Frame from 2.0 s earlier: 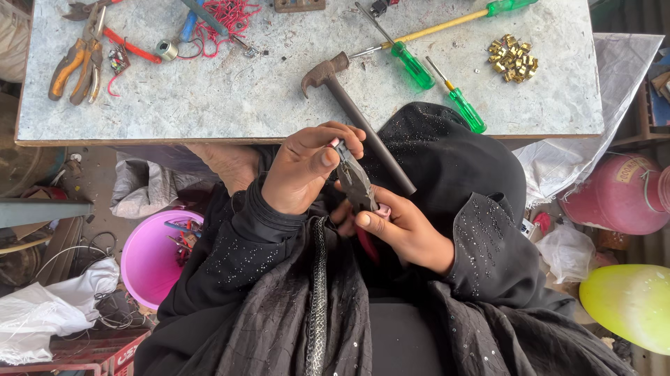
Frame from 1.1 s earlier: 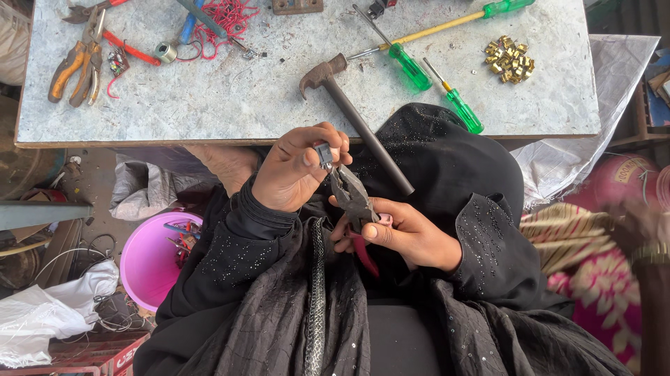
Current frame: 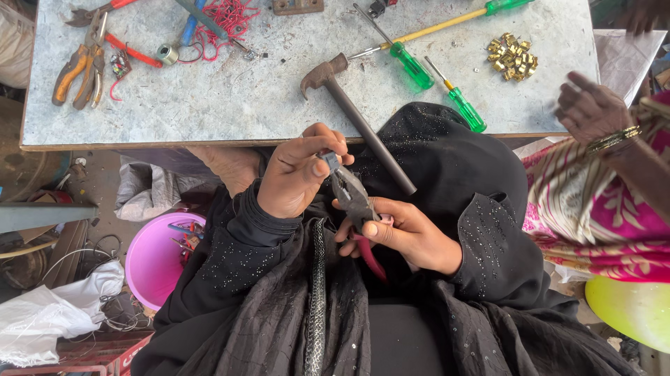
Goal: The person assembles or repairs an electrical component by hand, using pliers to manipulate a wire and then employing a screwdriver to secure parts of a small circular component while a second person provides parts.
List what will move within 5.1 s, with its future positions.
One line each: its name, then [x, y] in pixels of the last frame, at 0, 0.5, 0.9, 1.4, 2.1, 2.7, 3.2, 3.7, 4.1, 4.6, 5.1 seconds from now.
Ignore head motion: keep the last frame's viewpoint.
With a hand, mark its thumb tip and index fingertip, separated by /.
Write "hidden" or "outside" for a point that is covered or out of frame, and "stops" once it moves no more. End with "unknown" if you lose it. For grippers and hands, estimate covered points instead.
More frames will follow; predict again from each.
pink-handled pliers: [361, 216] [365, 222] [371, 225] [367, 224] [357, 209] [381, 183] [382, 176] [405, 140] [422, 22] [385, 33] [383, 29]
claw hammer: [359, 122] [359, 122] [359, 122] [359, 122] [359, 122] [359, 122] [359, 122] [359, 122] [359, 122] [359, 122] [346, 114]
small black rocker switch: [329, 160] [334, 164] [333, 158] [326, 153] [316, 136] [312, 316] [295, 267] [276, 213] [259, 166] [292, 69] [293, 78]
left hand: [321, 169]/[341, 151] [325, 172]/[351, 155] [323, 169]/[351, 154] [315, 161]/[339, 142] [304, 141]/[321, 123] [300, 340]/[329, 329] outside outside/[383, 362] [284, 187]/[283, 148] [299, 81]/[293, 58] [294, 85]/[290, 66]
right hand: [368, 227]/[338, 206] [374, 226]/[340, 228] [390, 214]/[355, 245] [381, 205]/[341, 232] [364, 206]/[332, 201] [380, 177]/[358, 166] [378, 174]/[357, 163] [401, 149]/[380, 121] [410, 64]/[422, 3] [396, 32]/[394, 1] [354, 128]/[356, 99]

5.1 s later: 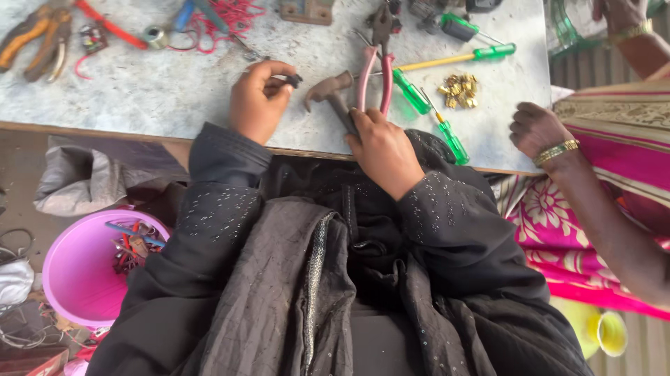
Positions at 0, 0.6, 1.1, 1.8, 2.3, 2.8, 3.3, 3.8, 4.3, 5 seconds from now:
claw hammer: [351, 125] [357, 116] [366, 101] [370, 114] [362, 122] [365, 118] [362, 119] [352, 125] [344, 157] [344, 157]
small black rocker switch: [292, 79] [303, 93] [306, 91] [306, 97] [312, 95] [307, 90] stops
bunch of small black switches: [379, 10] [379, 10] [379, 10] [379, 10] [379, 10] [379, 10] [379, 10] [379, 10] [379, 10] [364, 0]
green-handled screwdriver: [406, 86] [406, 86] [406, 86] [406, 86] [406, 86] [406, 86] [406, 86] [406, 86] [405, 73] [404, 56]
left hand: [291, 86]/[290, 67] [303, 100]/[303, 86] [306, 101]/[307, 89] [308, 105]/[309, 86] [313, 109]/[310, 95] [306, 92]/[302, 69] [363, 13]/outside [357, 24]/[361, 3] outside [391, 10]/outside
right hand: [347, 139]/[353, 111] [351, 134]/[360, 88] [357, 128]/[362, 83] [363, 129]/[372, 83] [355, 138]/[360, 94] [360, 141]/[364, 95] [366, 141]/[368, 91] [371, 151]/[365, 100] [386, 97]/[396, 45] [382, 104]/[390, 64]

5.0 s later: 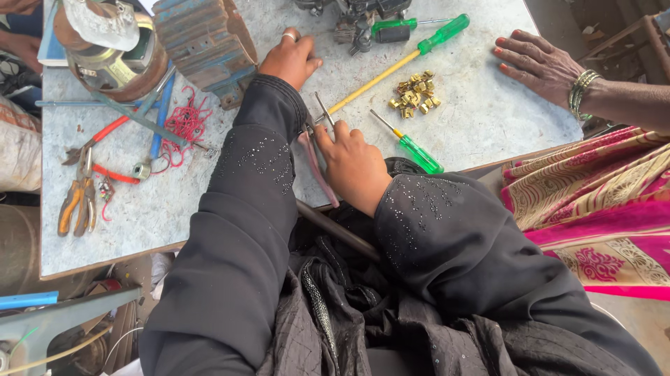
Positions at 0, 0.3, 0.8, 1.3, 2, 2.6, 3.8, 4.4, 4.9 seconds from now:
bunch of small black switches: [289, 69] [273, 75] [241, 171] [241, 163] [241, 163] [241, 163] [259, 163] [203, 182] [222, 172]
green-handled screwdriver: [327, 115] [329, 126] [324, 145] [320, 155] [314, 150] [300, 142] [290, 178] [271, 188] [271, 188]
left hand: [322, 62]/[309, 52] [292, 74]/[277, 71] [226, 181]/[230, 168] [242, 202]/[232, 186] [86, 79]/[66, 66] [96, 64]/[76, 59] [268, 176]/[252, 161] [166, 179]/[184, 173] [190, 184]/[198, 161]
right hand: [331, 160]/[320, 125] [337, 161]/[320, 127] [337, 168]/[316, 142] [337, 166]/[314, 145] [338, 169]/[314, 140] [337, 167]/[313, 136] [338, 174]/[312, 146] [289, 116]/[284, 86] [230, 149]/[217, 131]

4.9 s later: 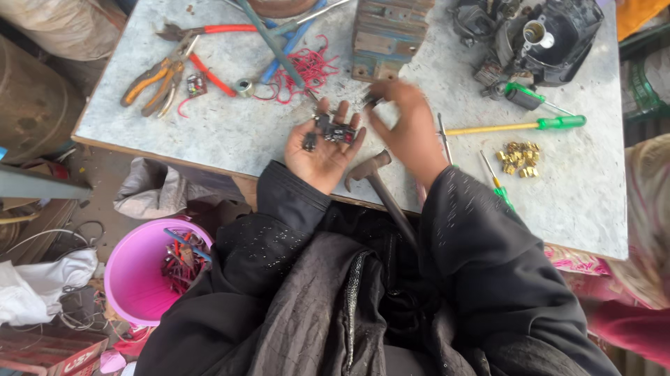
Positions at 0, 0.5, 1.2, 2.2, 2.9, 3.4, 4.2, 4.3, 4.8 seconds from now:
bunch of small black switches: [331, 129] [254, 114] hidden [246, 115] [245, 109] [248, 117] [254, 121] [253, 123] [228, 120]
rusty ribbed motor housing: [389, 33] [389, 33] [389, 33] [371, 31] [387, 18] [390, 8] stops
left hand: [309, 125]/[324, 109] [227, 104]/[238, 86] unknown
right hand: [372, 115]/[374, 94] [393, 119]/[398, 97] [387, 144]/[392, 123] [355, 53]/[348, 22] [396, 95]/[388, 59] [345, 158]/[339, 132] [327, 169]/[319, 155] stops

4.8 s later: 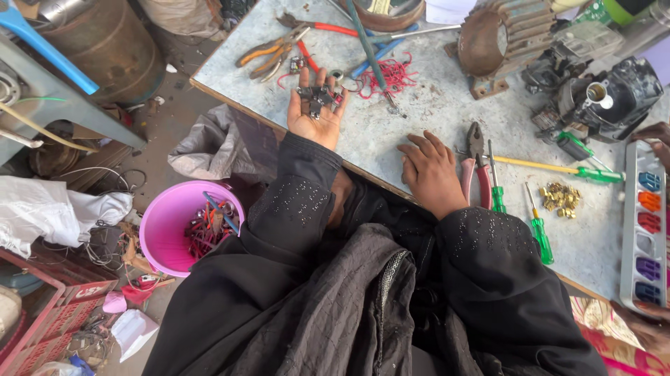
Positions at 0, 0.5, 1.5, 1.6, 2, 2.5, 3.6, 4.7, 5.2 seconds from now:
bunch of small black switches: [318, 99] [317, 108] [321, 111] [322, 110] [320, 111] [204, 103] [194, 185] [208, 196] [192, 137]
left hand: [292, 90]/[305, 69] [290, 98]/[305, 74] [293, 104]/[313, 76] [294, 104]/[314, 77] [293, 106]/[312, 77] [177, 107]/[186, 90] [169, 181]/[177, 175] [183, 189]/[192, 181] [144, 134]/[169, 135]
right hand: [405, 163]/[400, 149] [405, 161]/[401, 149] [408, 160]/[404, 147] [408, 160]/[405, 147] [408, 160]/[405, 148] [414, 153]/[408, 140] [419, 155]/[414, 147] [428, 147]/[422, 141] [428, 147]/[421, 141]

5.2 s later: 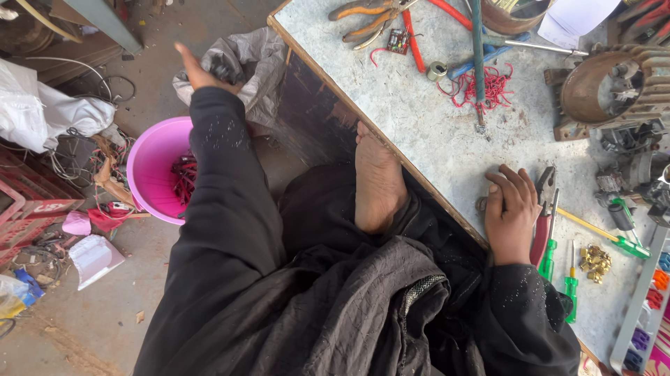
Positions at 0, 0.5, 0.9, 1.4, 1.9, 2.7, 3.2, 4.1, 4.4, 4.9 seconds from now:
left hand: [175, 47]/[197, 56] [171, 125]/[195, 124] [237, 127]/[254, 129] [376, 174]/[377, 163] [391, 208]/[385, 189] [377, 235]/[370, 215] [374, 247]/[369, 216] [425, 73]/[427, 69] [393, 64]/[397, 71] [398, 64]/[400, 79]
right hand: [495, 188]/[489, 177] [491, 186]/[486, 176] [483, 191]/[490, 176] outside [493, 309]/[508, 289] [467, 318]/[494, 293] [489, 311]/[487, 288] [508, 298]/[505, 282] [511, 300]/[532, 289] [508, 290]/[523, 279]

